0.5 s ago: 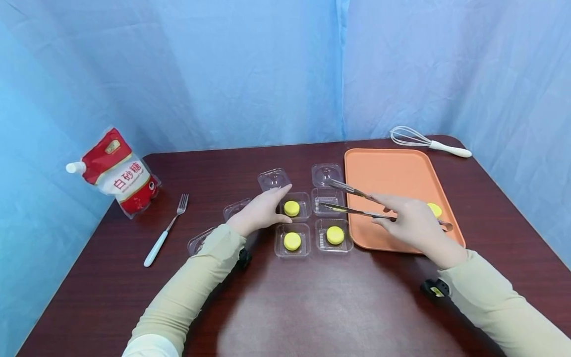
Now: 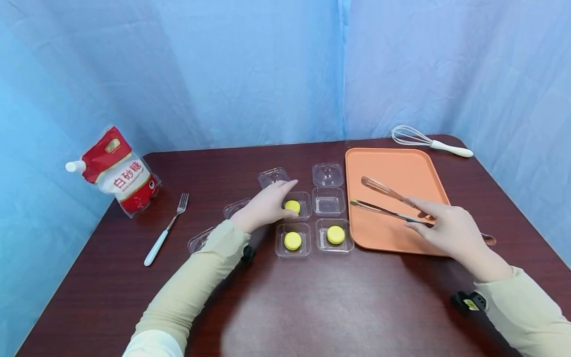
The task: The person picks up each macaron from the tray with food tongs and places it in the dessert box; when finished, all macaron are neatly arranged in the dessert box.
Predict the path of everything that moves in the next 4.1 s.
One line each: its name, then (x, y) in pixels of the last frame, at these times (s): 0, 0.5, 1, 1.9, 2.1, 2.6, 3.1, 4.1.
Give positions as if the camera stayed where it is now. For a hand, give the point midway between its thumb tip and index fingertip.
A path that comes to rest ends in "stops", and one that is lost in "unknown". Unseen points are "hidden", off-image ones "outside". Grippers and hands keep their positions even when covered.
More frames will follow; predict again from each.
metal food tongs: (418, 214) (442, 219) (454, 223) (472, 226) (480, 225) (489, 230) (487, 232) (483, 230)
left hand: (302, 197) (320, 190) (331, 192) unknown
right hand: (408, 211) (432, 215) (443, 217) (465, 219) (471, 220) (480, 227) (477, 229) (473, 224)

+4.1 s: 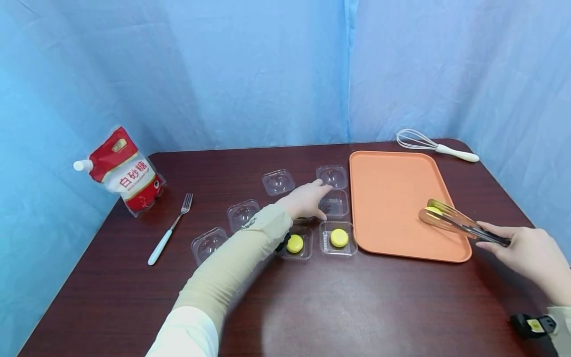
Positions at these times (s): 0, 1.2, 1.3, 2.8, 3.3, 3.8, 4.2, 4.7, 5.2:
metal food tongs: (489, 235) (437, 211) (431, 209) (384, 208) (383, 208) (386, 206) (398, 204) (435, 198) (479, 204)
yellow macaron: (434, 212) (383, 191) (378, 190) (336, 200) stops
right hand: (479, 229) (429, 209) (423, 207) (376, 206) (375, 207) (379, 203) (391, 200) (432, 189) (480, 190)

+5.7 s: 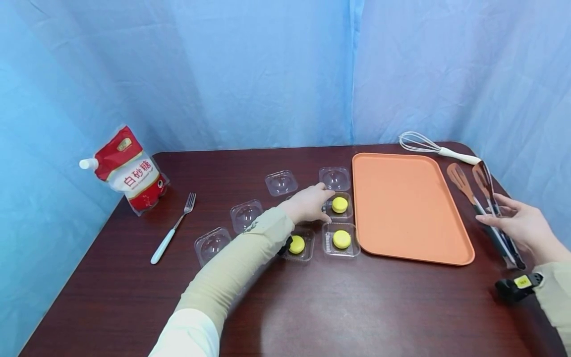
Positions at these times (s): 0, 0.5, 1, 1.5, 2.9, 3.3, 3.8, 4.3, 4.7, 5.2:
clear plastic domed lid: (213, 245) (213, 245) (213, 245) (213, 245) (213, 245) (213, 245) (215, 246) (208, 249) (207, 241) (222, 228)
left hand: (338, 206) (338, 205) (337, 202) (312, 195) (245, 245) (237, 254) (231, 252) (220, 244) (213, 235) (225, 223)
right hand: (492, 201) (490, 205) (495, 207) (497, 206) (418, 215) (399, 221) (376, 226) (363, 227) (353, 227) (339, 226)

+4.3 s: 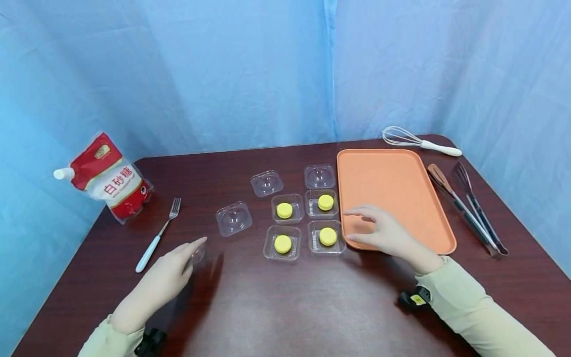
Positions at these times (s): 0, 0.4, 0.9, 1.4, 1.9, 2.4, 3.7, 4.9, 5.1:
clear plastic domed lid: (190, 254) (189, 247) (203, 232) (236, 222) (271, 216) (294, 213) (316, 227) (326, 235) (326, 235)
left hand: (206, 248) (198, 239) (210, 226) (233, 214) (262, 207) (285, 203) (315, 226) (325, 237) (326, 236)
right hand: (349, 223) (338, 223) (325, 224) (310, 224) (301, 223) (305, 219) (321, 225) (331, 237) (331, 236)

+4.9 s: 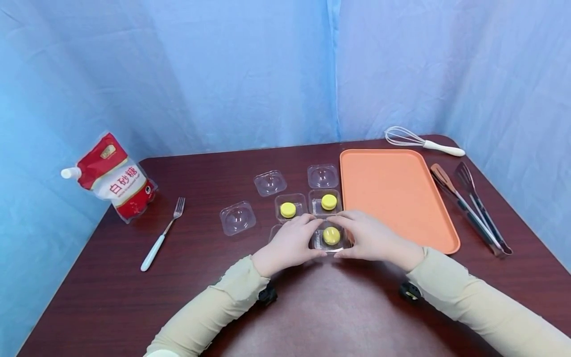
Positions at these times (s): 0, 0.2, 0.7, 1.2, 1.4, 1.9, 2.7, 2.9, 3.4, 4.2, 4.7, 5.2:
left hand: (329, 236) (329, 236) (330, 234) (328, 236) (328, 236) (327, 235) (308, 232) (298, 229) (276, 224) (261, 222) (260, 220) (255, 220)

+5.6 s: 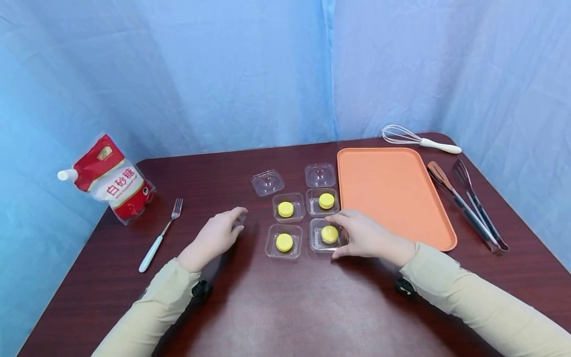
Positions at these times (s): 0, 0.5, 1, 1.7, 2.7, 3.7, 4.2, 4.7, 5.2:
clear plastic domed lid: (229, 220) (232, 221) (238, 218) (256, 214) (289, 212) (293, 213) (292, 224) (286, 231) (286, 240)
left hand: (250, 218) (249, 212) (248, 206) (256, 199) (288, 198) (295, 208) (292, 223) (288, 229) (290, 238)
right hand: (333, 236) (332, 236) (332, 235) (331, 227) (311, 218) (310, 220) (304, 226) (298, 232) (296, 240)

